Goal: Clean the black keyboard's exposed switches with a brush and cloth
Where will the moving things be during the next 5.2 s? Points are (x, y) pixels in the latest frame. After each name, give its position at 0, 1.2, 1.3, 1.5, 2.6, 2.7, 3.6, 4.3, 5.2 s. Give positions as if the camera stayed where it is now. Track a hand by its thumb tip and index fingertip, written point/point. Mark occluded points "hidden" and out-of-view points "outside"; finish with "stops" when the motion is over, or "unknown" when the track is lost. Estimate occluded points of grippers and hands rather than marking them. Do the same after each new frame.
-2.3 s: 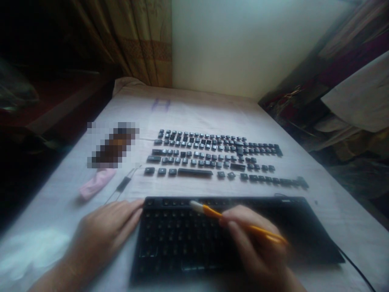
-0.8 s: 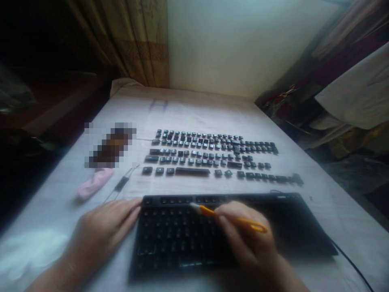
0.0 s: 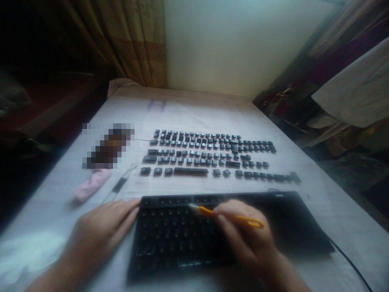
orange-handled cleaning brush: (227, 217) (240, 213) (236, 212) (247, 215) (265, 200) (275, 202) (253, 216) (248, 214) (260, 214)
right hand: (226, 216)/(215, 218) (234, 210)/(225, 214) (231, 210)/(222, 215) (238, 211)/(229, 212) (250, 200)/(249, 191) (256, 201)/(253, 192) (244, 214)/(236, 214) (242, 214)/(233, 214) (249, 209)/(241, 208)

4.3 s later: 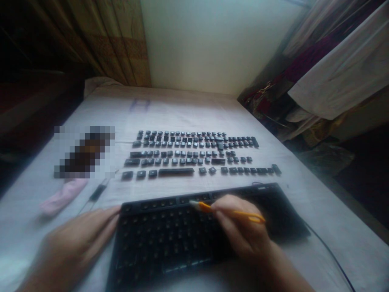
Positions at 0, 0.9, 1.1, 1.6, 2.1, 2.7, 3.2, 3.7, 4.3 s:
orange-handled cleaning brush: (229, 212) (239, 211) (228, 211) (251, 201) (233, 206) (242, 205) (234, 204) (241, 202) (248, 198)
right hand: (224, 212)/(213, 214) (230, 206)/(221, 207) (224, 210)/(214, 212) (240, 198)/(234, 199) (228, 205)/(221, 208) (232, 203)/(224, 207) (230, 204)/(223, 208) (233, 201)/(225, 204) (240, 194)/(234, 200)

